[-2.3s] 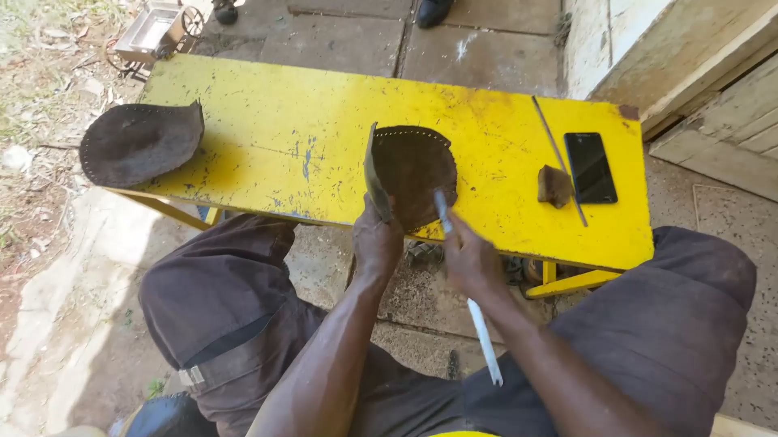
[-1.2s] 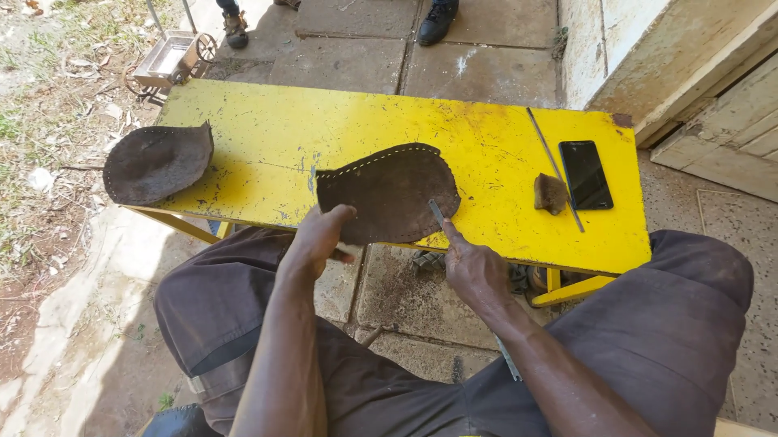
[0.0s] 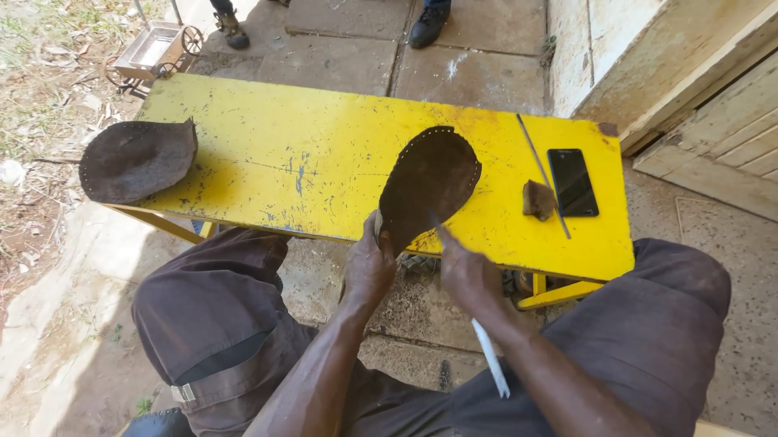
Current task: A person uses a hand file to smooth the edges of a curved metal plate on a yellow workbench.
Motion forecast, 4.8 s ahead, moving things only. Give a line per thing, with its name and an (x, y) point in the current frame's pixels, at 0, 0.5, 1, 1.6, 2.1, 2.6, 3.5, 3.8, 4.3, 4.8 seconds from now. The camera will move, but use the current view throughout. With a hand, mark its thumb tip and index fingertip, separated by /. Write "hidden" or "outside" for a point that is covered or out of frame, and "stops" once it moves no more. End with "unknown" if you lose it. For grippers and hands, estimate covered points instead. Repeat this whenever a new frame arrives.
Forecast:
flat metal file blade: (472, 311) (476, 290) (441, 346) (454, 314) (446, 339) (473, 282) (475, 285) (461, 328) (463, 293) (448, 345)
right hand: (446, 252)/(440, 229) (466, 237)/(463, 221) (418, 274)/(419, 250) (443, 247)/(443, 227) (423, 263)/(422, 251) (464, 230)/(463, 209) (459, 235)/(457, 208) (431, 262)/(426, 239) (446, 241)/(442, 204) (421, 270)/(416, 250)

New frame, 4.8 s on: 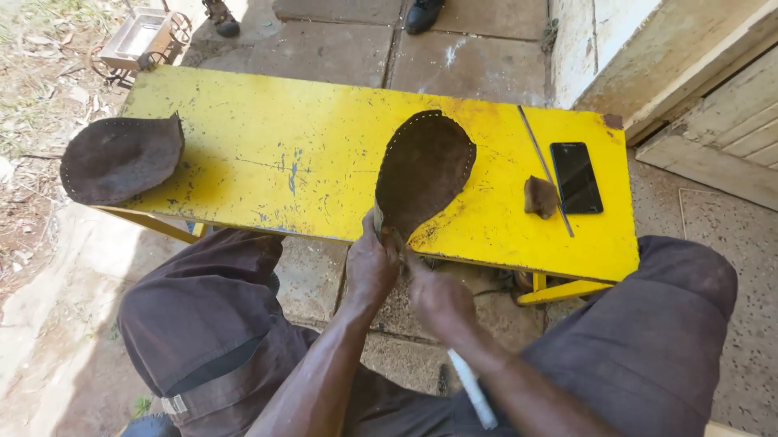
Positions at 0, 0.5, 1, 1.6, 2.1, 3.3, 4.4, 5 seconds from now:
curved dark brown perforated plate: (424, 169) (426, 172) (424, 179) (429, 172) (424, 169) (429, 162) (405, 168) (397, 191)
flat metal file blade: (449, 346) (463, 312) (468, 306) (462, 329) (462, 329) (455, 338) (470, 310) (461, 287)
left hand: (385, 230)/(382, 212) (398, 229)/(390, 226) (384, 216)/(384, 220) (388, 221)/(387, 218) (388, 218)/(387, 218) (389, 213)/(383, 215) (379, 203)/(361, 189) (366, 217)/(364, 226)
right hand: (420, 269)/(414, 248) (436, 262)/(427, 236) (444, 257)/(434, 232) (428, 262)/(424, 239) (432, 269)/(427, 250) (423, 295)/(416, 257) (445, 279)/(438, 243) (451, 283)/(437, 253)

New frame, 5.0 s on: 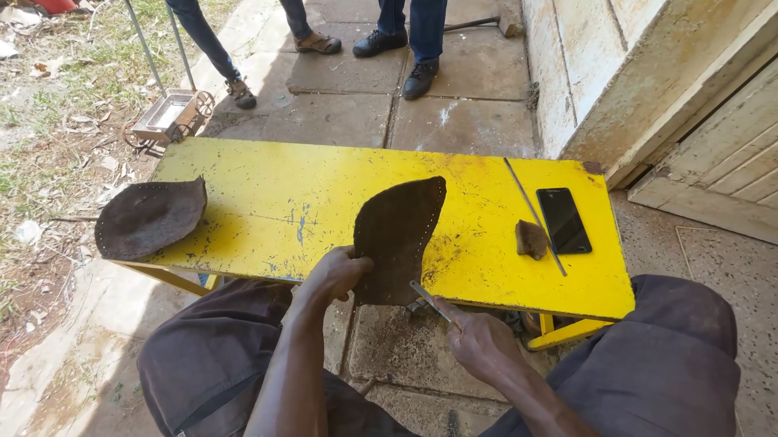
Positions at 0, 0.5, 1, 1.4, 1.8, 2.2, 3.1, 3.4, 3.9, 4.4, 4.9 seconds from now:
curved dark brown perforated plate: (396, 239) (387, 223) (341, 203) (322, 199) (316, 193) (319, 189) (321, 181) stops
flat metal file blade: (463, 331) (462, 311) (470, 285) (480, 285) (491, 285) (494, 260) (473, 247) (455, 253) (423, 280) (493, 201) (493, 256)
left hand: (368, 264)/(367, 273) (375, 244)/(375, 245) (347, 231)/(346, 232) (333, 231)/(332, 228) (327, 225)/(328, 223) (326, 220)/(332, 228) (326, 214)/(338, 224) (327, 213)/(339, 222) stops
right hand: (453, 327)/(439, 298) (453, 309)/(449, 274) (462, 293)/(467, 260) (465, 280)/(464, 282) (479, 278)/(483, 264) (488, 255)/(486, 248) (473, 240)/(470, 232) (451, 246)/(445, 239) (416, 272)/(409, 270) (496, 198)/(495, 189) (493, 253)/(492, 243)

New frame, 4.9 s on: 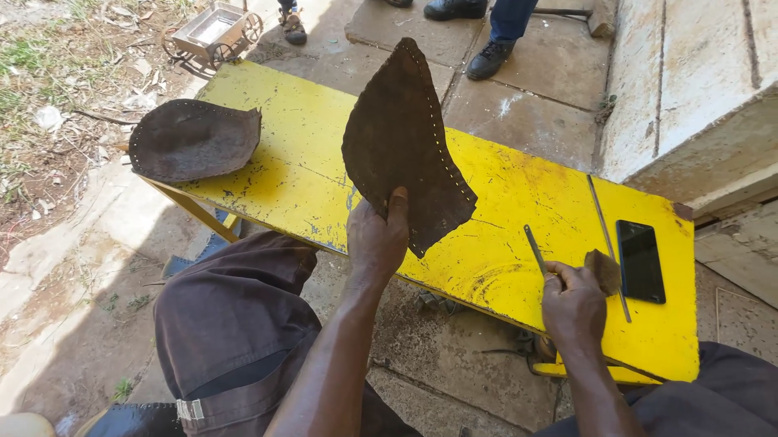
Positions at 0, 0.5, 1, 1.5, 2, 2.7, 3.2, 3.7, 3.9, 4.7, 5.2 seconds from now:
curved dark brown perforated plate: (402, 149) (401, 147) (397, 143) (408, 156) (451, 197) (450, 227) (450, 233) (458, 228) (455, 221) (460, 221) (451, 225)
flat metal file blade: (548, 278) (501, 280) (429, 324) (564, 288) (759, 300) (507, 338) (488, 370) (509, 351) (478, 354) (505, 341) (500, 347)
left hand: (398, 186)/(402, 197) (395, 183)/(401, 193) (395, 185)/(398, 190) (405, 190)/(407, 204) (429, 219)/(430, 222) (433, 253)/(422, 247) (429, 257)/(414, 233) (434, 248)/(421, 220) (432, 244)/(423, 229) (443, 238)/(436, 236) (433, 242)/(427, 259)
right hand: (550, 275)/(549, 264) (500, 275)/(492, 266) (430, 329)/(423, 313) (570, 241)/(567, 223) (690, 229)/(670, 191) (495, 307)/(495, 275) (468, 337)/(469, 299) (493, 314)/(488, 282) (468, 338)/(465, 308) (497, 316)/(505, 274) (482, 322)/(480, 291)

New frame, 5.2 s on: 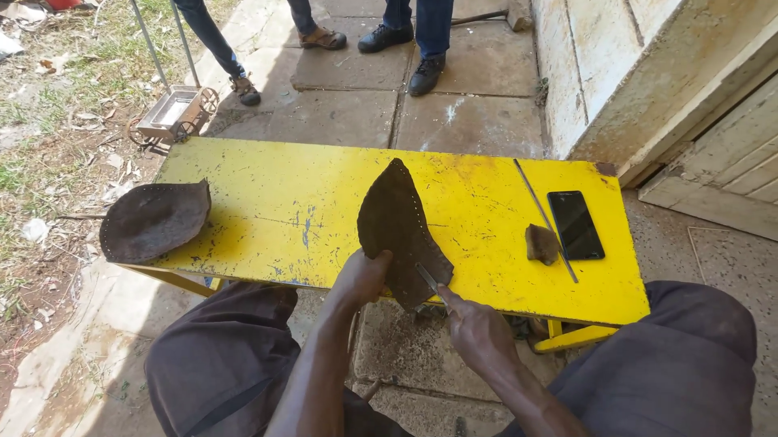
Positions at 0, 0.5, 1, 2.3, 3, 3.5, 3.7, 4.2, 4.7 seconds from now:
curved dark brown perforated plate: (399, 233) (414, 237) (416, 230) (424, 230) stops
flat metal file blade: (475, 334) (474, 351) (479, 350) (478, 359) (473, 374) (486, 379) (494, 357) (483, 377) (476, 377)
left hand: (386, 253)/(385, 270) (399, 252)/(393, 252) (402, 254)/(388, 238) (406, 258)/(395, 241) (405, 259)/(400, 240) (408, 259)/(398, 241) stops
right hand: (453, 314)/(445, 286) (441, 325)/(439, 291) (449, 292)/(444, 269) (453, 316)/(450, 285) (447, 329)/(444, 308) (450, 316)/(445, 287) (463, 300)/(463, 274) (449, 321)/(446, 292) (441, 317)/(436, 293)

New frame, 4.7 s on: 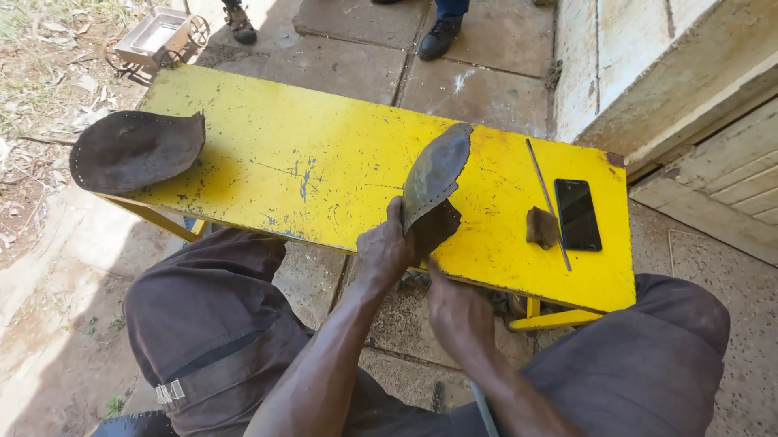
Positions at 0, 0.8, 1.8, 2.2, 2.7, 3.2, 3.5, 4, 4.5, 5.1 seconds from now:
flat metal file blade: (463, 346) (471, 321) (473, 326) (472, 322) (464, 353) (457, 348) (462, 346) (471, 317) (449, 361) (468, 335)
right hand: (436, 285)/(433, 262) (447, 258)/(441, 239) (457, 270)/(449, 245) (464, 260)/(459, 236) (443, 286)/(437, 266) (442, 284)/(433, 259) (438, 276)/(432, 252) (446, 271)/(442, 250) (424, 297)/(417, 271) (448, 270)/(440, 245)

